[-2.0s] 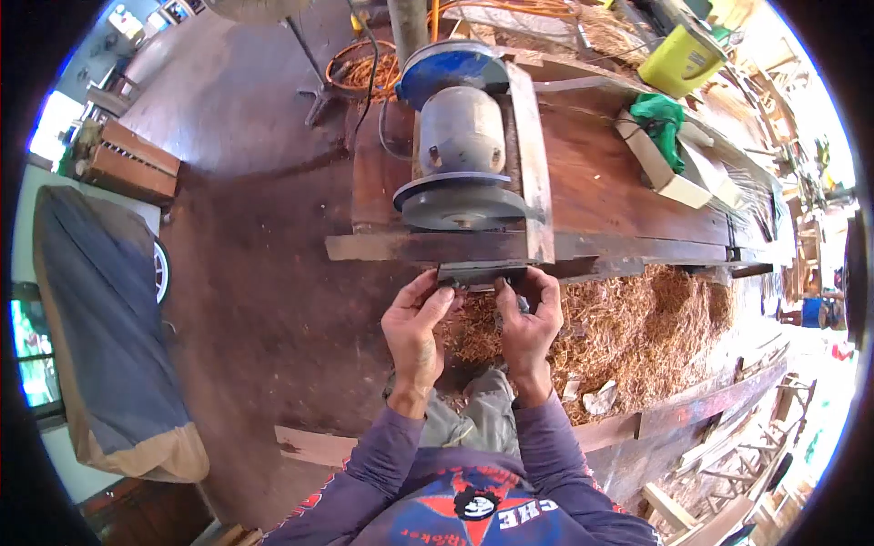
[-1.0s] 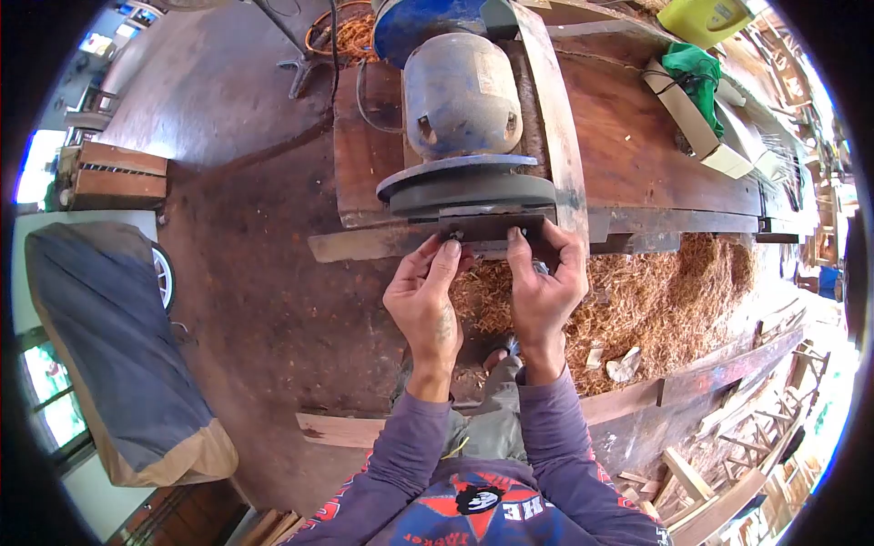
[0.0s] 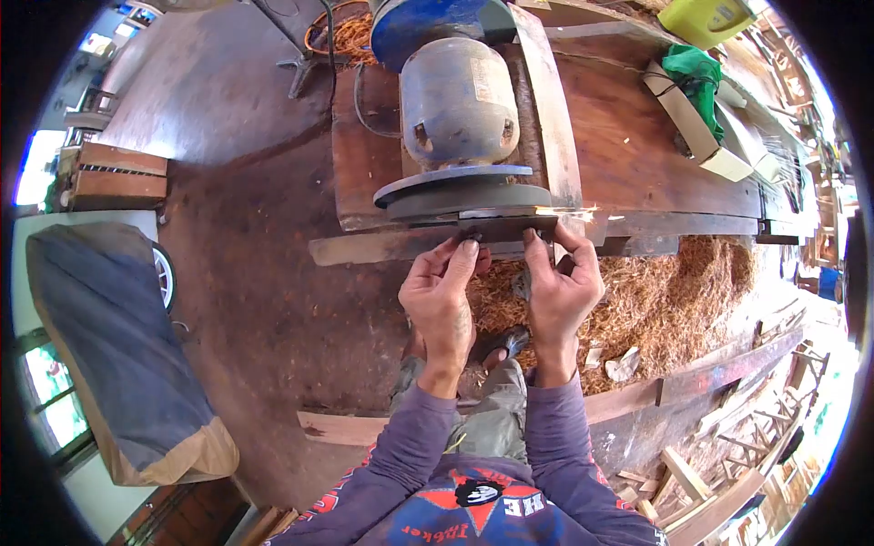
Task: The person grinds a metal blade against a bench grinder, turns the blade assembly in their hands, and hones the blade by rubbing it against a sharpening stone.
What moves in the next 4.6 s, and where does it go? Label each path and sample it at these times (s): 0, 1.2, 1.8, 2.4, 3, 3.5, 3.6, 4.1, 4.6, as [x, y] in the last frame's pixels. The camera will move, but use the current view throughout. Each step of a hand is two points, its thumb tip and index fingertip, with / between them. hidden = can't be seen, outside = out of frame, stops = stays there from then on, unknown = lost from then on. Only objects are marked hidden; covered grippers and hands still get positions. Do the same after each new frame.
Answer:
metal blade assembly in sharpening holder: [507, 229] [490, 229] [481, 229] [508, 228] [508, 228] [489, 229] [484, 229] [464, 232] [491, 229]
left hand: [467, 246]/[461, 243] [448, 245]/[443, 244] [438, 247]/[433, 243] [467, 243]/[461, 242] [465, 244]/[461, 242] [442, 246]/[438, 244] [437, 246]/[433, 244] [419, 248]/[416, 243] [446, 246]/[440, 243]
right hand: [534, 237]/[553, 233] [523, 235]/[542, 231] [514, 237]/[533, 231] [540, 235]/[558, 231] [539, 234]/[557, 233] [521, 236]/[539, 233] [513, 237]/[537, 235] [493, 239]/[520, 236] [520, 237]/[544, 236]

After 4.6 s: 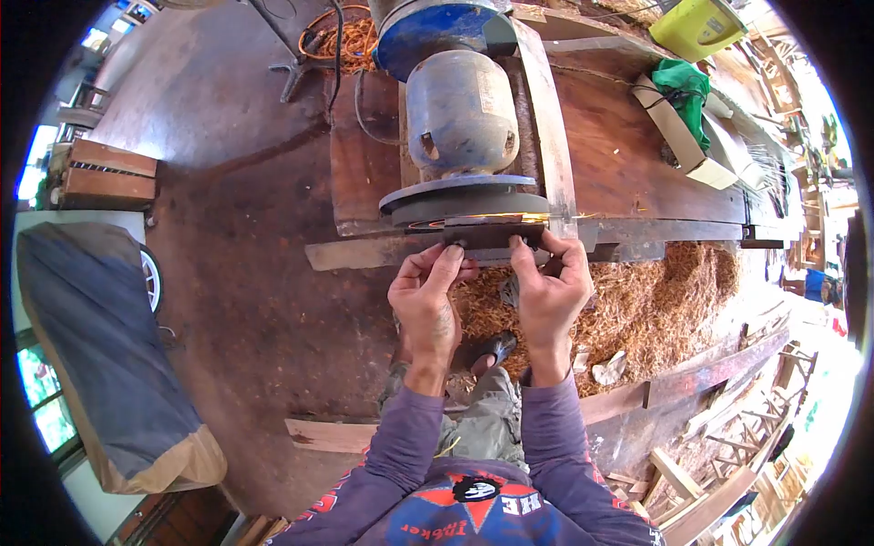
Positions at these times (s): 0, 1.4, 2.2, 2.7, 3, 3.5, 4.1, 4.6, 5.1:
metal blade assembly in sharpening holder: [493, 235] [507, 234] [470, 237] [496, 235] [512, 235] [513, 235] [472, 237] [465, 384] [624, 466]
left hand: [451, 250]/[444, 248] [465, 249]/[460, 247] [423, 253]/[421, 248] [451, 250]/[445, 249] [469, 248]/[463, 245] [471, 249]/[465, 249] [425, 252]/[423, 249] [416, 416]/[396, 409] [585, 503]/[582, 517]
right hand: [520, 243]/[542, 242] [534, 243]/[553, 242] [497, 242]/[522, 241] [521, 242]/[543, 242] [541, 241]/[558, 241] [538, 243]/[558, 243] [499, 244]/[523, 241] [489, 373]/[524, 350] [632, 446]/[653, 423]

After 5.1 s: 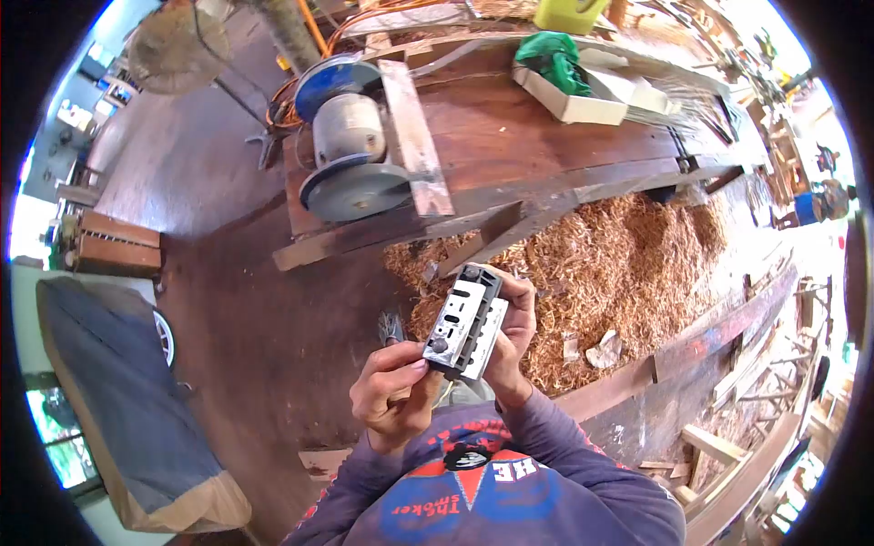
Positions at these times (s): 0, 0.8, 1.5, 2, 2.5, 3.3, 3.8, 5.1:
metal blade assembly in sharpening holder: [466, 322] [590, 365] [534, 361] [458, 322] [414, 299] [419, 283] [430, 320] [525, 344]
left hand: [438, 367]/[421, 368] [565, 410]/[560, 414] [517, 411]/[498, 399] [431, 366]/[415, 334] [389, 339]/[368, 304] [386, 331]/[366, 291] [390, 365]/[372, 336] [492, 393]/[483, 357]
right hand: [477, 308]/[495, 283] [591, 355]/[599, 326] [538, 352]/[542, 332] [472, 320]/[479, 307] [432, 302]/[445, 287] [435, 294]/[446, 279] [456, 307]/[472, 286] [531, 330]/[543, 309]

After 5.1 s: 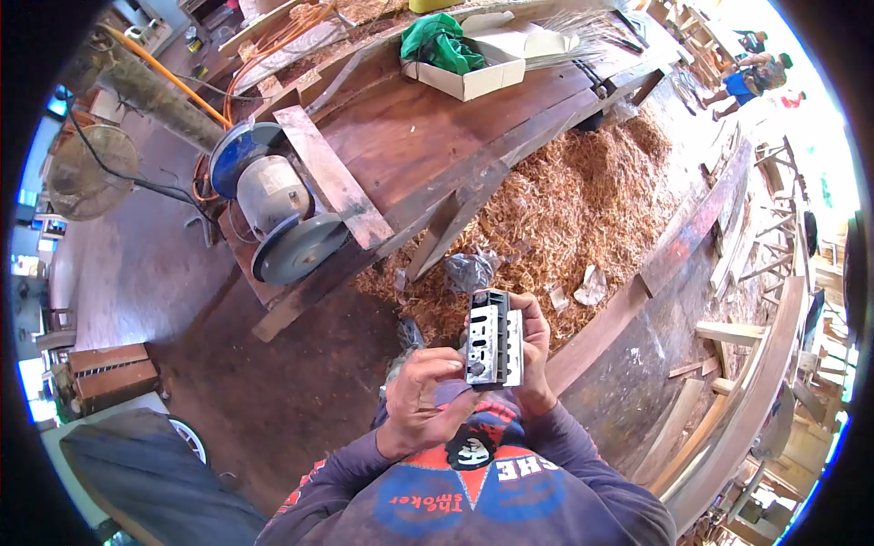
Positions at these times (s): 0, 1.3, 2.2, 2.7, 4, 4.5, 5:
metal blade assembly in sharpening holder: [493, 340] [326, 275] [323, 271] [324, 271] [330, 265] [335, 260] [344, 255]
left hand: [480, 392]/[457, 370] [315, 294]/[313, 290] [310, 288]/[310, 286] [308, 286]/[308, 285] [314, 279]/[315, 279] [320, 275]/[321, 275] [328, 269]/[327, 269]
right hand: [495, 324]/[500, 299] [339, 271]/[345, 258] [334, 266]/[341, 253] [334, 265]/[343, 253] [339, 260]/[351, 248] [344, 254]/[354, 243] [356, 245]/[362, 235]

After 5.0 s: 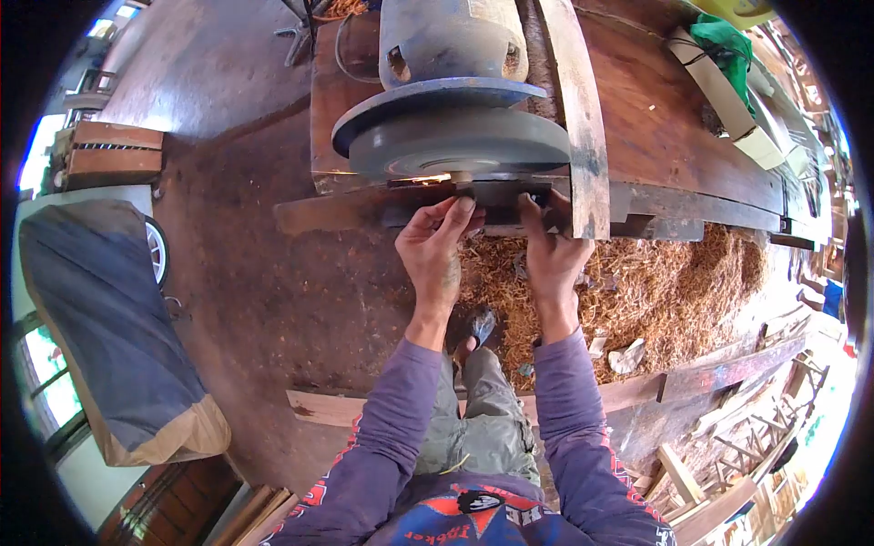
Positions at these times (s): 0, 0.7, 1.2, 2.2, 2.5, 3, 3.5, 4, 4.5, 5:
metal blade assembly in sharpening holder: [503, 199] [445, 200] [470, 198] [503, 197] [509, 197] [520, 196] [522, 243] [497, 334] [500, 346] [497, 342]
left hand: [466, 204]/[461, 202] [405, 206]/[405, 204] [432, 203]/[428, 201] [463, 203]/[460, 201] [471, 202]/[467, 201] [483, 202]/[478, 200] [491, 269]/[486, 262] [454, 368]/[439, 365] [460, 386]/[444, 388] [455, 385]/[443, 387]
right hand: [530, 200]/[546, 191] [468, 203]/[500, 196] [492, 200]/[520, 198] [526, 201]/[544, 191] [533, 199]/[555, 188] [543, 200]/[564, 186] [550, 254]/[580, 238] [512, 318]/[548, 278] [504, 328]/[541, 288] [501, 324]/[530, 285]

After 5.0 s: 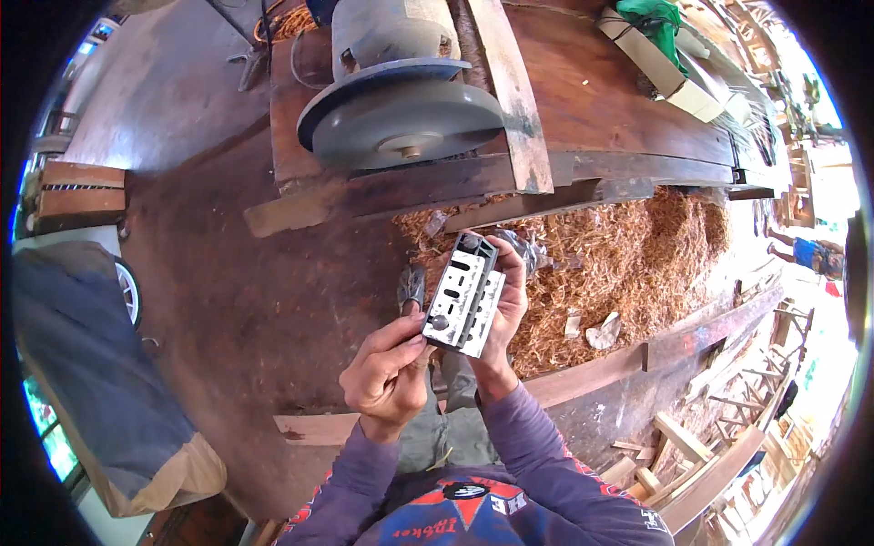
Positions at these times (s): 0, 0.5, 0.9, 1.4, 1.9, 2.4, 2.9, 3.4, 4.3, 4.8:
metal blade assembly in sharpening holder: [463, 293] [462, 293] [462, 299] [462, 296] [450, 291] [446, 281] [468, 288] [454, 261] [416, 209] [398, 187]
left hand: [430, 340]/[418, 341] [429, 337]/[414, 342] [435, 352]/[418, 354] [443, 345]/[431, 344] [437, 341]/[418, 333] [424, 326]/[405, 313] [419, 321]/[405, 312] [416, 295]/[399, 289] [369, 232]/[364, 224] [358, 200]/[357, 195]
right hand: [464, 278]/[485, 240] [470, 276]/[495, 239] [467, 282]/[488, 241] [468, 281]/[469, 249] [461, 288]/[469, 253] [466, 280]/[485, 247] [483, 283]/[525, 252] [468, 254]/[501, 226] [440, 222]/[466, 201] [420, 191]/[443, 178]

